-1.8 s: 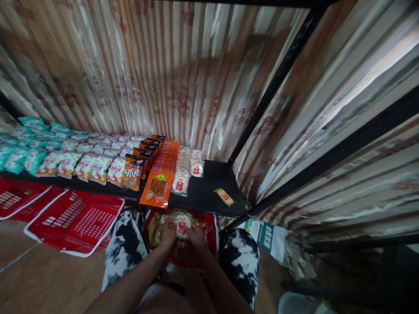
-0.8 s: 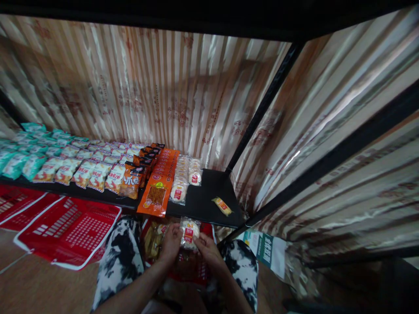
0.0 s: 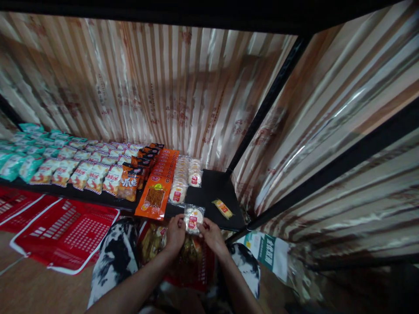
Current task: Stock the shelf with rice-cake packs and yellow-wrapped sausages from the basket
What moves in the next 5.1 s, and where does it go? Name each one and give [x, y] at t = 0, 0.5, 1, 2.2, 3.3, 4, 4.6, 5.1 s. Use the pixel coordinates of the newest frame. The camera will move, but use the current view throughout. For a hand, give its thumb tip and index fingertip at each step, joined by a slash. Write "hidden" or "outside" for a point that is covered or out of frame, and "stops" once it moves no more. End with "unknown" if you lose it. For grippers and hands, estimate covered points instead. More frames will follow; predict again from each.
white rice-cake pack with red label: [193, 221] [197, 209] [198, 204] [197, 189] [196, 183] stops
left hand: [182, 223]/[185, 218] [186, 216]/[189, 210] [189, 212]/[190, 204] [196, 205]/[197, 194] [197, 200]/[200, 188] [197, 201]/[200, 192] [196, 229]/[202, 225] [167, 252]/[171, 250]
right hand: [197, 223]/[195, 224] [201, 213]/[200, 211] [203, 207]/[202, 204] [203, 192]/[201, 190] [201, 187]/[201, 183] [202, 189]/[202, 185] [201, 217]/[195, 213] unknown

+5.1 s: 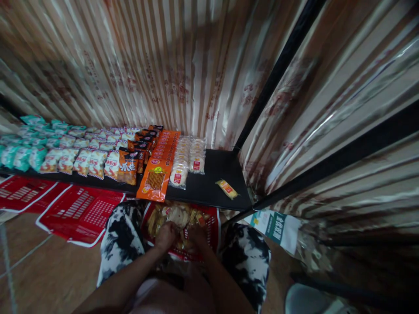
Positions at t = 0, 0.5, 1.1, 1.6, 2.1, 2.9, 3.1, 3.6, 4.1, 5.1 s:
white rice-cake pack with red label: [177, 217] [177, 217] [172, 214] [170, 216] [170, 220] [178, 232] [181, 228] [184, 224] [187, 219] [196, 189]
left hand: [171, 230]/[176, 228] [164, 223]/[167, 215] [165, 212]/[165, 212] [159, 214]/[160, 215] [160, 217]/[163, 217] [172, 219]/[174, 221] [174, 218]/[174, 219] [178, 221]/[177, 213] [181, 212]/[180, 207] [194, 207]/[194, 192]

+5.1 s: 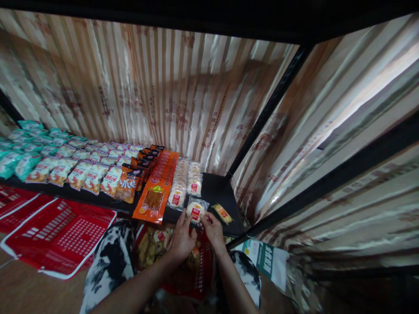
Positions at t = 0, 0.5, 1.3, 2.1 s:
white rice-cake pack with red label: [196, 212] [196, 204] [195, 195] [195, 193]
left hand: [192, 231]/[192, 215] [198, 226]/[196, 210] [198, 217]/[198, 202] [198, 214]/[197, 200]
right hand: [201, 214]/[200, 215] [201, 204]/[199, 207] [202, 196]/[201, 197] [199, 197]/[200, 192]

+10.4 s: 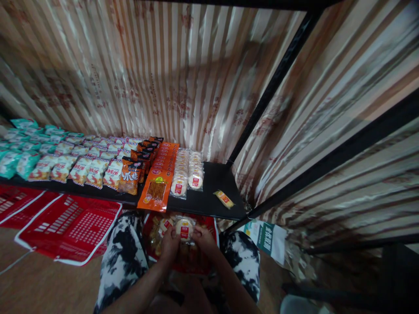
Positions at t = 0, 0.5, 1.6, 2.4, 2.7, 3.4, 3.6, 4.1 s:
white rice-cake pack with red label: [185, 229] [187, 222] [195, 207] [196, 196] [197, 193] [197, 188] stops
left hand: [178, 235]/[178, 230] [180, 228]/[179, 223] [185, 213]/[187, 208] [189, 202]/[191, 196] [190, 200]/[191, 194] [193, 200]/[197, 193] [194, 200]/[196, 191] [195, 202]/[199, 195]
right hand: [190, 236]/[188, 234] [193, 227]/[194, 226] [202, 210]/[201, 209] [203, 200]/[202, 198] [203, 197]/[202, 193] [202, 192]/[200, 189] [202, 192]/[200, 188] [201, 193]/[202, 186]

